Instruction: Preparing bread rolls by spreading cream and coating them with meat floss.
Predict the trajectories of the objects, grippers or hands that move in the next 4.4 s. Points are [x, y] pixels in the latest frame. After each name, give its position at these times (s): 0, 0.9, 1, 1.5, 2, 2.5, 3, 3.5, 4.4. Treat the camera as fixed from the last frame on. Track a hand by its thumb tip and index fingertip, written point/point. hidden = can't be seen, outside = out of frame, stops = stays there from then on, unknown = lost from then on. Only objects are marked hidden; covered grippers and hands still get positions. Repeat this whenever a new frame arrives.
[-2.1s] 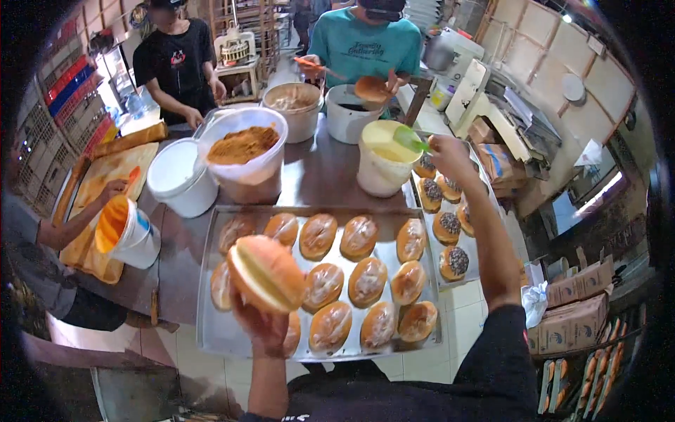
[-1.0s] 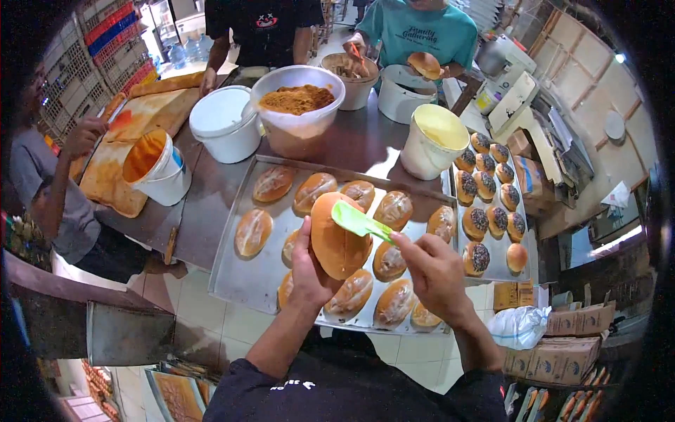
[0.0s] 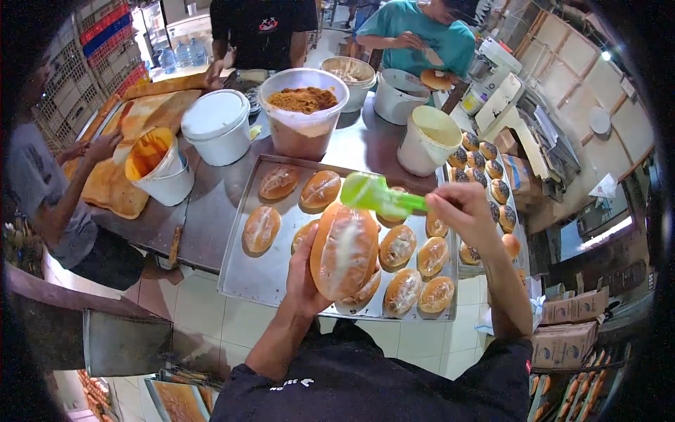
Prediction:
oval bread roll: [344, 249] [344, 239] [345, 238] [344, 232] [288, 269] [258, 277] stops
green spatula: [385, 198] [380, 237] [367, 230] [366, 280] [394, 213] [416, 256] [484, 176] [433, 139] [444, 129]
left hand: [311, 228]/[350, 218] [307, 219]/[348, 208] [308, 217]/[349, 206] [310, 211]/[360, 205] [260, 252]/[294, 244] [255, 254]/[261, 262] [230, 252]/[228, 256] [233, 327]/[235, 326] [229, 254]/[228, 263]
right hand: [428, 206]/[430, 213] [433, 259]/[420, 238] [418, 254]/[400, 233] [409, 292]/[404, 283] [421, 231]/[414, 239] [440, 280]/[434, 288] [489, 211]/[483, 209] [425, 125]/[426, 116] [469, 289]/[460, 299]

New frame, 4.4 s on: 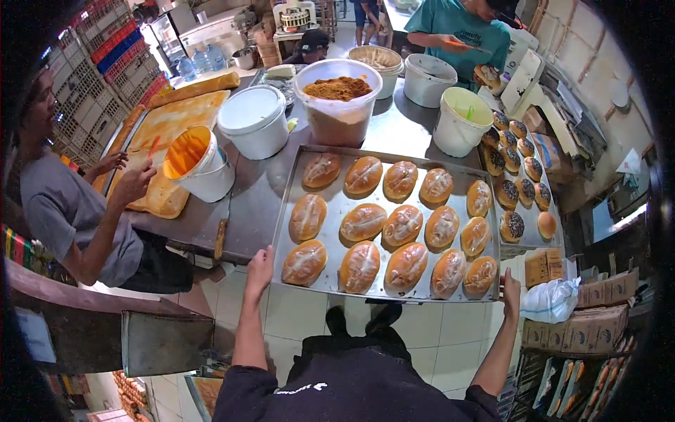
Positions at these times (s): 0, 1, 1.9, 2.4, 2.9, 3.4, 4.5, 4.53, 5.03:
oval bread roll: [304, 263] [321, 378] [308, 385] [309, 371] [345, 276] [348, 251] [373, 269] [371, 268] [353, 266]
metal tray of cream-topped rolls: [392, 224] [322, 272] [290, 282] [284, 271] [312, 194] [318, 177] [343, 184] stops
plastic tub of meat floss: [339, 101] [339, 101] [406, 130] [466, 175] [464, 185] [472, 185] [506, 191] stops
left hand: [270, 248]/[269, 258] [282, 394]/[288, 385] [278, 406]/[275, 402] [278, 392]/[274, 388] [311, 303]/[306, 300] [318, 276]/[307, 275] [346, 280]/[350, 278] [344, 279]/[349, 278] [323, 269]/[327, 266]
right hand: [508, 269]/[499, 280] [406, 173]/[421, 180] [428, 130]/[427, 132] [482, 189]/[482, 190] [482, 199]/[483, 198] [478, 207]/[477, 207] [446, 211]/[435, 183] [445, 217]/[433, 188] [456, 226]/[440, 201]

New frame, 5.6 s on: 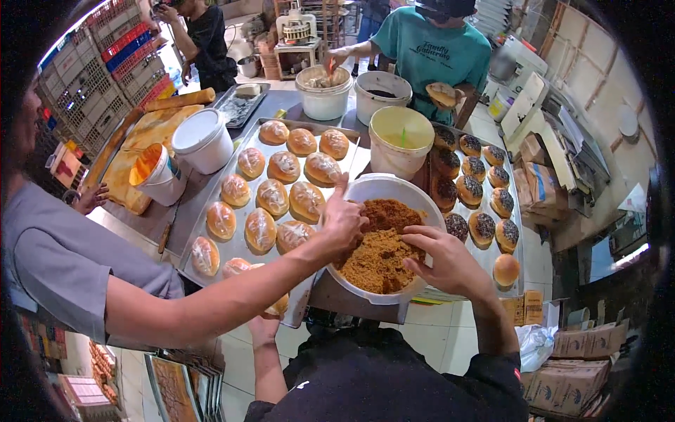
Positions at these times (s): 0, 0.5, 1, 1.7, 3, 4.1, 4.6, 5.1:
oval bread roll: [272, 304] [286, 312] [283, 300] [303, 252] [261, 417] [270, 395] [244, 357] [271, 341]
plastic tub of meat floss: [382, 238] [382, 238] [382, 238] [395, 232] [385, 207] [397, 225] stops
left hand: [317, 234]/[334, 211] [273, 306]/[268, 286] [256, 301]/[278, 279] [264, 258]/[295, 232] outside/[238, 402] [242, 401]/[252, 377] [217, 362]/[231, 339] [242, 344]/[259, 324]
right hand: [413, 262]/[412, 239] [399, 262]/[399, 231] [383, 270]/[384, 231] [403, 266]/[396, 248] [385, 181]/[393, 177] [395, 248]/[399, 224] [423, 266]/[431, 242] [456, 291]/[466, 283]

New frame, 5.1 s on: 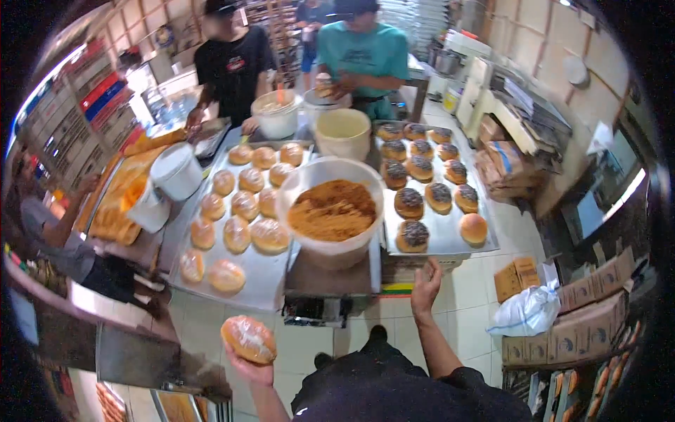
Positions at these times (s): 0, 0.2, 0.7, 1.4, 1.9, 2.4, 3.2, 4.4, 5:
oval bread roll: [249, 340] [259, 346] [292, 353] [294, 347] [297, 331] [279, 337] [221, 318] [205, 335] [229, 338]
metal tray of chocolate-sprinkled buns: [432, 185] [417, 190] [445, 191] [443, 193] [437, 195] [422, 196] [386, 185] stops
left hand: [224, 345]/[237, 326] [235, 345]/[247, 327] [269, 358]/[276, 339] [272, 352]/[280, 333] [270, 345]/[276, 325] [251, 349]/[260, 320] [184, 335]/[200, 289] [181, 352]/[190, 314] [212, 359]/[218, 326]
right hand: [417, 270]/[426, 262] [434, 260]/[433, 263] [484, 256]/[484, 258] [490, 251]/[489, 253] [445, 264]/[450, 265] [428, 263]/[432, 269] [364, 200]/[362, 187] [363, 244]/[341, 227] [332, 220]/[325, 217]

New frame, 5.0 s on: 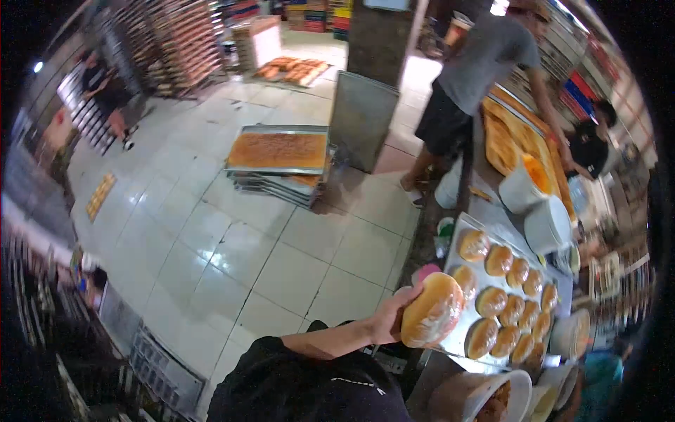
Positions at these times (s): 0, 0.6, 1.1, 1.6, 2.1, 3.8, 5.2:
oval bread roll: [432, 310] [319, 362] [325, 383] [334, 368] [336, 369] [271, 316] [494, 325]
plastic tub of meat floss: [485, 401] hidden hidden hidden hidden [535, 341] [546, 366]
left hand: [413, 283]/[445, 296] [296, 344]/[334, 339] [291, 367]/[333, 354] [304, 352]/[348, 343] [304, 352]/[351, 343] [236, 300]/[266, 297] [497, 312]/[513, 332]
right hand: [485, 400]/[489, 393] [485, 331]/[487, 320] [523, 328]/[528, 317] [523, 340]/[528, 332] [520, 327]/[522, 317] [533, 345]/[535, 351] [521, 384]/[540, 383]

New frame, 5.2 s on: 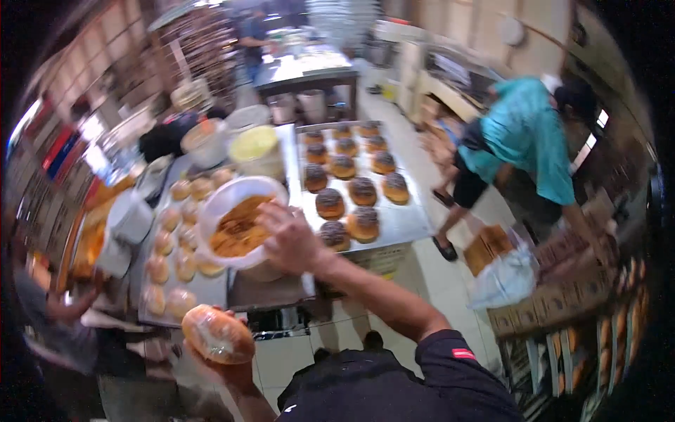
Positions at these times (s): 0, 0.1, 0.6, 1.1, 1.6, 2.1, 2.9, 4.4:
oval bread roll: [218, 334] [210, 346] [202, 374] [181, 254] [224, 215] [208, 230] [231, 220] [182, 306]
left hand: [210, 330]/[214, 316] [179, 355]/[195, 324] [181, 387]/[183, 358] [152, 262]/[167, 237] [215, 206]/[211, 201] [182, 225]/[202, 213] [235, 220]/[223, 206] [163, 304]/[173, 288]
right hand: [268, 245]/[261, 223] [253, 234]/[249, 213] [267, 265]/[265, 241] [262, 261]/[257, 255] [239, 197]/[228, 215] [257, 272]/[252, 252] [228, 184]/[220, 199] [258, 231]/[248, 218]

